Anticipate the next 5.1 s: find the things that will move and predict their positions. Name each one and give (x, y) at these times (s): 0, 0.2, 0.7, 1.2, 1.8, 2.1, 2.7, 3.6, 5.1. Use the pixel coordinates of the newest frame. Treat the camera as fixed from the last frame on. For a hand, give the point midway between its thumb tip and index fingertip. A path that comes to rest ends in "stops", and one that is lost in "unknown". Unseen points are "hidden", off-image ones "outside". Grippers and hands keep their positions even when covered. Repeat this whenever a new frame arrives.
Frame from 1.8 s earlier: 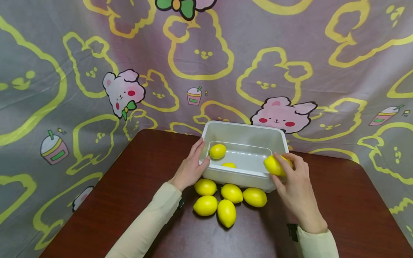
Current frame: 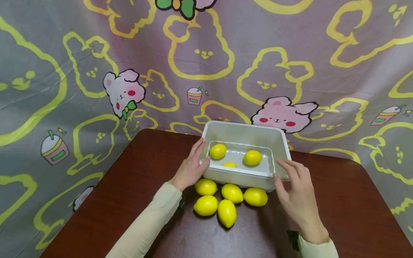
yellow lemon: (255, 197) (255, 197) (255, 197) (255, 197) (254, 198) (254, 199) (255, 202) (257, 214) (255, 212)
right hand: (277, 170) (277, 173) (264, 194) (252, 201) (250, 201) (253, 203) (255, 205) (256, 216) (254, 214)

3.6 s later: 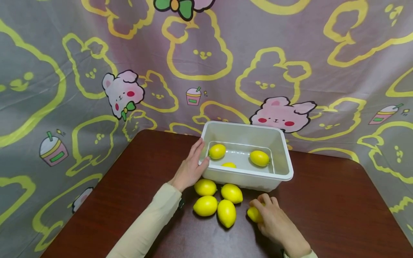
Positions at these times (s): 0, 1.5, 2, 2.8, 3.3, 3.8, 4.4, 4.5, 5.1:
yellow lemon: (256, 214) (255, 212) (255, 211) (255, 212) (255, 212) (256, 209) (257, 206) (257, 206) (258, 202)
right hand: (256, 215) (254, 213) (253, 213) (253, 214) (253, 213) (253, 210) (254, 206) (254, 205) (254, 201)

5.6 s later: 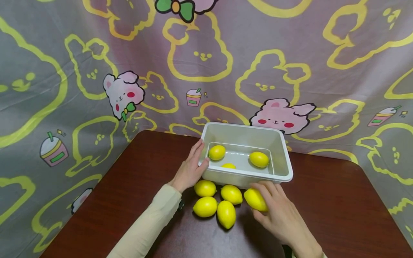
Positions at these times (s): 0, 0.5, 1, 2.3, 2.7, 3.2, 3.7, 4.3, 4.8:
yellow lemon: (256, 200) (256, 191) (261, 181) (271, 167) (271, 166) (271, 165) (271, 165) (256, 170) (256, 170)
right hand: (251, 198) (252, 190) (258, 181) (267, 167) stops

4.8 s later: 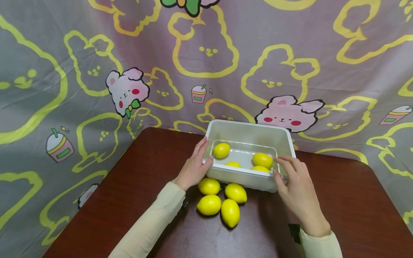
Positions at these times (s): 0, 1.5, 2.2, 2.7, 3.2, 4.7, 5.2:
yellow lemon: (230, 213) (230, 213) (227, 209) (226, 210) (229, 212) (261, 214) (261, 214)
right hand: (275, 167) (231, 202) (222, 208) (222, 211) (226, 214) (260, 215) (258, 215)

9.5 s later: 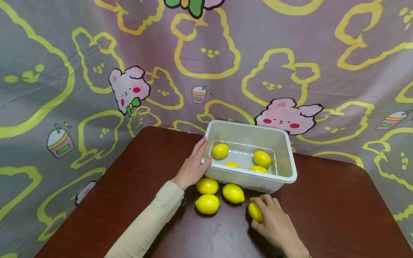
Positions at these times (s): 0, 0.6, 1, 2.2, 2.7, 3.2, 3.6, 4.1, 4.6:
yellow lemon: (256, 212) (257, 208) (256, 204) (258, 188) (257, 184) (255, 178) (254, 174) (254, 169) (256, 165)
right hand: (252, 211) (251, 205) (251, 201) (252, 186) (252, 181) (250, 176) (250, 172) (251, 170) (252, 167)

